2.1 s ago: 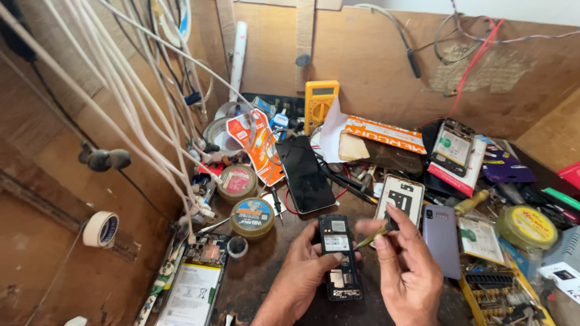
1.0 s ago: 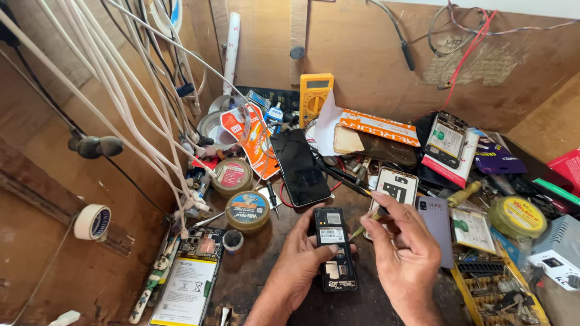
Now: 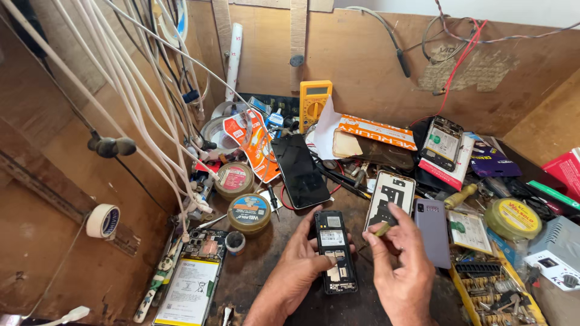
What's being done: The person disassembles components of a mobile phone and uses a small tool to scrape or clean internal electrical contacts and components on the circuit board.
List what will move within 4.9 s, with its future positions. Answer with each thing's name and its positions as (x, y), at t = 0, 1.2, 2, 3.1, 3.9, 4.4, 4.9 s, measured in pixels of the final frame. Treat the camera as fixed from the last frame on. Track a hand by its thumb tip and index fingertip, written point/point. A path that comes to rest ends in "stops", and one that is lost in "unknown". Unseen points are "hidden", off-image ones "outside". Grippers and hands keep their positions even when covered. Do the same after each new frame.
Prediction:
small black keypad phone: (335, 252) (327, 252) (332, 254) (334, 252) (334, 229) (335, 229) (338, 231)
small yellow-green screwdriver with black cap: (381, 232) (332, 232) (339, 231) (334, 229) (338, 198) stops
left hand: (334, 264)/(322, 208) (333, 262)/(323, 206) (334, 262)/(324, 207) (334, 260)/(324, 207) (338, 236)/(329, 189) stops
right hand: (372, 237)/(393, 204) (324, 240)/(341, 213) (332, 239)/(346, 207) (324, 243)/(341, 206) (329, 208)/(342, 175) (328, 210)/(338, 178) (332, 212)/(343, 177)

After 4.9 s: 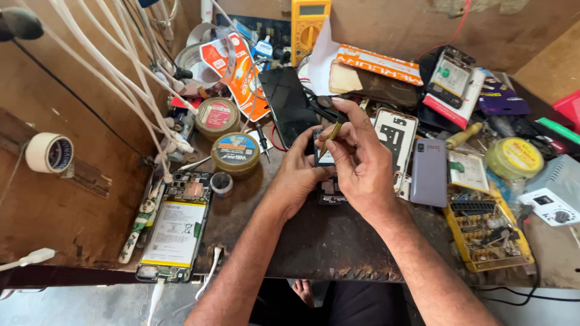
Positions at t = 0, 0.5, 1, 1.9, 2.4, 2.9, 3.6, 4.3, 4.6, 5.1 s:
small black keypad phone: (330, 168) (330, 169) (326, 169) (331, 178) (329, 176) (331, 182) (331, 187) stops
small yellow-green screwdriver with black cap: (333, 132) (330, 138) (323, 131) (329, 151) (358, 137) (370, 138) (371, 127) (368, 134) (365, 128) (369, 124)
left hand: (331, 173)/(321, 127) (333, 176)/(324, 128) (332, 173)/(325, 125) (334, 186)/(327, 134) (331, 182)/(320, 137) (330, 166)/(327, 143) (332, 171)/(333, 144) (332, 176)/(334, 151) stops
right hand: (325, 144)/(338, 103) (314, 147)/(332, 112) (317, 140)/(326, 107) (334, 147)/(337, 114) (365, 138)/(383, 101) (366, 141)/(392, 106) (366, 130)/(398, 96) (357, 139)/(384, 106) (359, 135)/(375, 105) (357, 133)/(379, 98)

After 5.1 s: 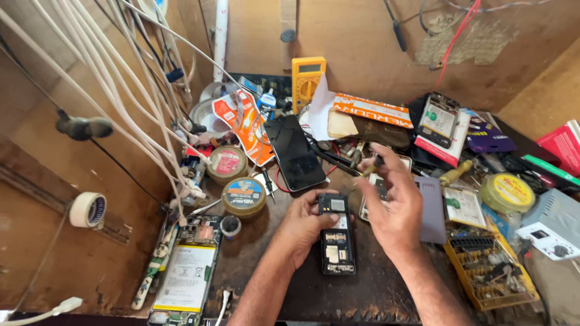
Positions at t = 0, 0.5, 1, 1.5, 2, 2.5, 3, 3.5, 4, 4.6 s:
small yellow-green screwdriver with black cap: (366, 173) (363, 175) (364, 173) (369, 172) (373, 176) (347, 176) (338, 178) (332, 181) (336, 172) (336, 173)
right hand: (355, 181)/(373, 150) (358, 176)/(368, 152) (358, 180)/(368, 151) (366, 176)/(384, 139) (369, 180)/(398, 145) (339, 183)/(360, 151) (333, 183)/(351, 153) (329, 185)/(341, 155) (324, 184)/(343, 146) (334, 174)/(341, 144)

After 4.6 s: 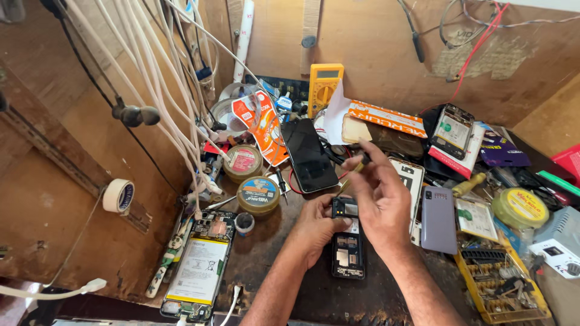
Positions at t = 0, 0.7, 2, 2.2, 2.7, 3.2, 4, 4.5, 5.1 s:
small black keypad phone: (347, 237) (346, 237) (345, 237) (346, 237) (346, 236) (345, 226) (330, 208) (343, 221) (329, 234)
small yellow-green screwdriver with black cap: (353, 175) (351, 174) (355, 175) (354, 174) (389, 183) (404, 209) (409, 216) (405, 229) (381, 220)
left hand: (349, 223)/(350, 200) (349, 222)/(351, 202) (348, 223)/(349, 200) (349, 223)/(350, 199) (348, 221)/(349, 197) (339, 212)/(346, 194) (321, 206)/(317, 178) (315, 192)/(323, 198) (342, 253)/(332, 215)
right hand: (350, 176)/(359, 147) (348, 176)/(359, 148) (353, 175)/(373, 140) (348, 180)/(370, 143) (388, 182)/(427, 153) (403, 209)/(443, 180) (398, 216)/(409, 194) (380, 220)/(376, 212) (358, 219)/(359, 215)

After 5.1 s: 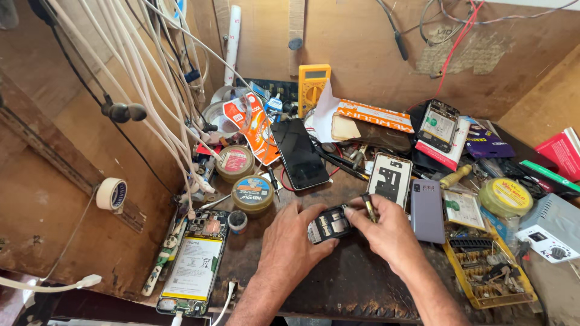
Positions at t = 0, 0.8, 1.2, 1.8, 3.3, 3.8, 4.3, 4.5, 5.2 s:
small yellow-green screwdriver with black cap: (372, 213) (376, 182) (364, 184) (353, 184) (358, 179) (366, 179) (375, 196) (375, 200) (362, 201)
left hand: (333, 246)/(322, 209) (335, 237)/(319, 200) stops
right hand: (349, 212)/(350, 209) (368, 185)/(398, 157) (355, 186)/(380, 160) (346, 190)/(359, 160) (353, 179)/(364, 156) (366, 180)/(382, 150) (370, 196)/(394, 167) (370, 203)/(398, 173) (355, 204)/(370, 176)

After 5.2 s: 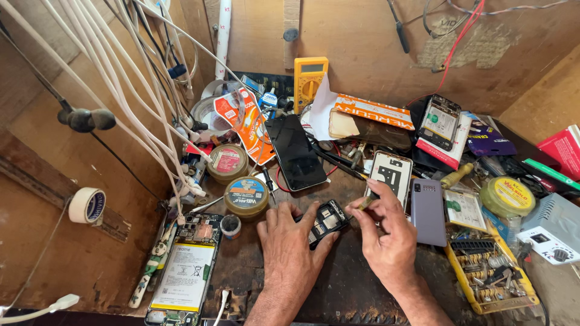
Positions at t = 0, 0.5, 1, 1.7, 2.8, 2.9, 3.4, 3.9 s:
small black keypad phone: (317, 227) (317, 227) (318, 227) (316, 226) (313, 230) (313, 230) (314, 214) (324, 207)
small yellow-green screwdriver with black cap: (362, 206) (374, 205) (363, 206) (367, 201) (385, 216) stops
left hand: (333, 239)/(314, 201) (333, 239)/(314, 201) (331, 238)/(314, 200) (332, 237)/(313, 200) (316, 259)/(293, 200) (309, 257)/(292, 205) (306, 242)/(297, 198) (301, 240)/(317, 204)
right hand: (355, 208)/(370, 179) (369, 209)/(391, 181) (353, 212)/(373, 186) (355, 209)/(378, 180) (376, 220)/(401, 191) (375, 220)/(403, 191) (377, 220)/(406, 193) (380, 219)/(410, 192)

